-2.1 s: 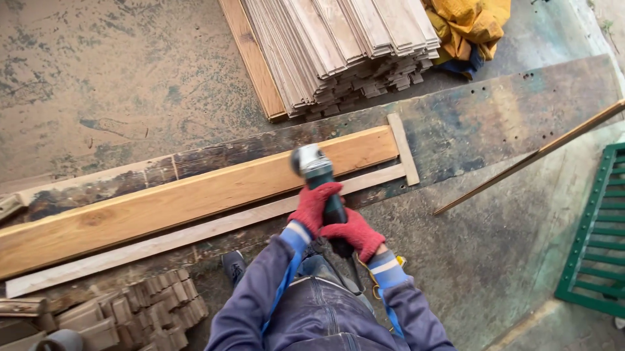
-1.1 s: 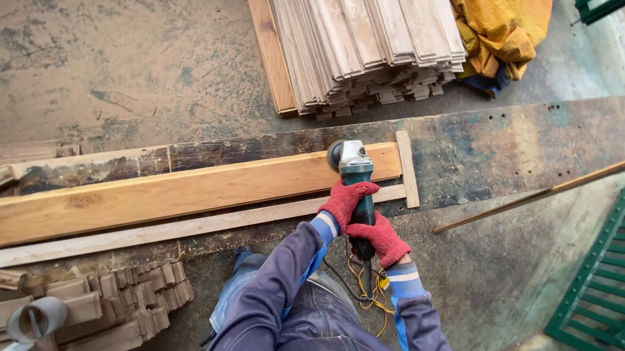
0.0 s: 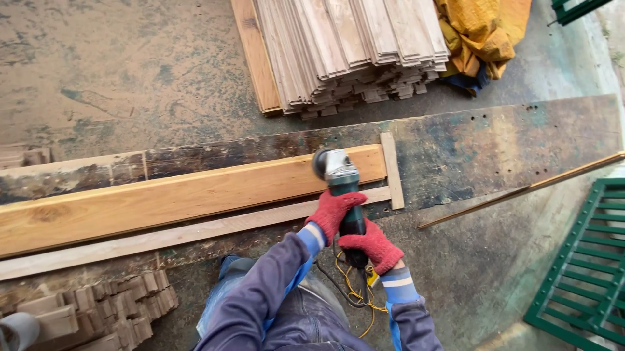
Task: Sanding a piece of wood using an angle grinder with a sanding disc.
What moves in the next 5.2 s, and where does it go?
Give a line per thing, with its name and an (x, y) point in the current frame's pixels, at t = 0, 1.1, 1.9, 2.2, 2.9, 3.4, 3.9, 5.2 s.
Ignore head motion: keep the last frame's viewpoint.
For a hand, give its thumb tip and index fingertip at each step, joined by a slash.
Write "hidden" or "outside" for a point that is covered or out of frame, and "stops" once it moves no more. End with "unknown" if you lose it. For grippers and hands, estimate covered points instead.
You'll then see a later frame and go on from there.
teal and silver angle grinder with sanding disc: (345, 191) (369, 187) (393, 176) (378, 182) (372, 185) (324, 196) (390, 183) (312, 198)
left hand: (366, 199)/(353, 193) (399, 192)/(377, 187) (414, 187)/(396, 179) (403, 190)/(386, 184) (390, 195)/(384, 190) (348, 195)/(334, 198) (414, 195)/(396, 186) (333, 208)/(319, 200)
right hand: (336, 242)/(346, 232) (363, 240)/(370, 228) (366, 221)/(373, 215) (364, 235)/(370, 224) (366, 236)/(363, 230) (321, 252)/(327, 230) (371, 234)/(376, 223) (300, 246)/(312, 241)

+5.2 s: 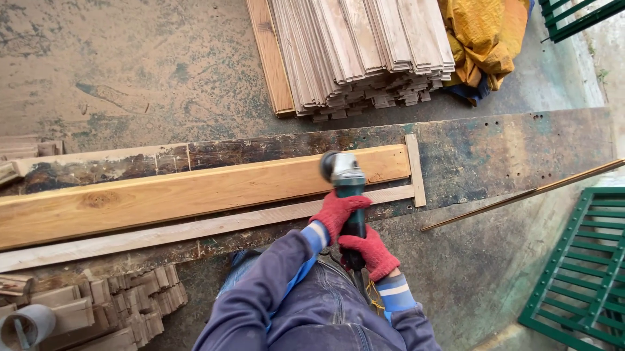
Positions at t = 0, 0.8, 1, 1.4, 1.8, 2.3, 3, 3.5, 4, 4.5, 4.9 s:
teal and silver angle grinder with sanding disc: (350, 192) (347, 201) (391, 192) (359, 188) (262, 210) (315, 195) (270, 222) (315, 214) (315, 215) (271, 223) (293, 214)
left hand: (373, 202)/(355, 194) (375, 211)/(357, 201) (414, 208)/(396, 197) (385, 199)/(367, 190) (285, 207)/(273, 206) (336, 206)/(323, 194) (287, 228)/(283, 220) (328, 227)/(326, 214) (340, 227)/(327, 213) (294, 224)/(283, 218) (309, 226)/(306, 214)
right hand: (339, 239)/(347, 234) (339, 250)/(348, 241) (367, 236)/(373, 233) (345, 238)/(352, 232) (272, 266)/(279, 240) (302, 250)/(313, 239) (285, 279)/(288, 256) (317, 268)/(317, 257) (307, 272)/(317, 256) (273, 282)/(282, 256) (299, 269)/(302, 259)

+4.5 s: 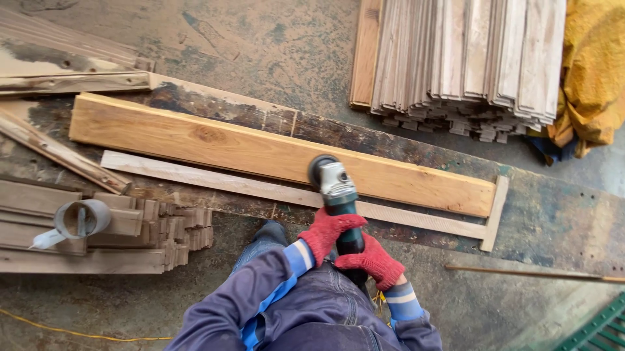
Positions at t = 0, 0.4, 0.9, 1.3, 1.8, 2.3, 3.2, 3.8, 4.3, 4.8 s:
teal and silver angle grinder with sanding disc: (342, 209) (366, 207) (397, 221) (326, 208) (396, 222) (341, 192) (311, 184) (397, 198) (296, 193) (415, 214)
left hand: (367, 218)/(350, 207) (384, 225)/(378, 212) (411, 239)/(406, 229) (342, 222)/(337, 211) (407, 239)/(402, 231) (364, 204)/(353, 194) (333, 191)/(322, 185) (411, 216)/(403, 208) (314, 202)/(311, 200) (424, 234)/(417, 224)
right hand: (331, 264)/(341, 243) (356, 260)/(358, 252) (373, 268)/(370, 263) (325, 263)/(326, 240) (370, 267)/(367, 261) (322, 239)/(335, 226) (303, 237)/(314, 220) (377, 242)/(373, 241) (308, 247)/(310, 225) (387, 252)/(380, 249)

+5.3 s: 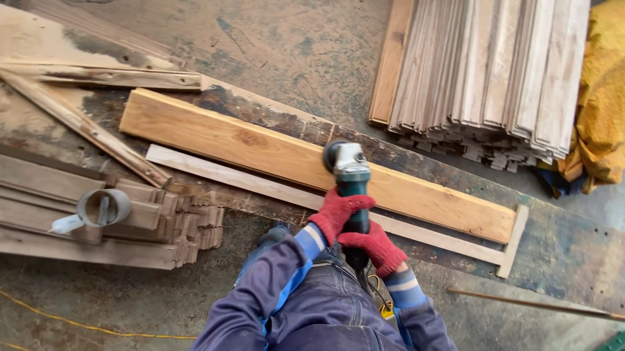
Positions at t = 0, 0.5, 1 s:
teal and silver angle grinder with sanding disc: (353, 189) (338, 185) (395, 211)
left hand: (372, 202)/(359, 190) (361, 196)/(350, 186) (411, 228)/(403, 217)
right hand: (336, 240)/(344, 231) (327, 235)/(335, 223) (382, 258)/(378, 255)

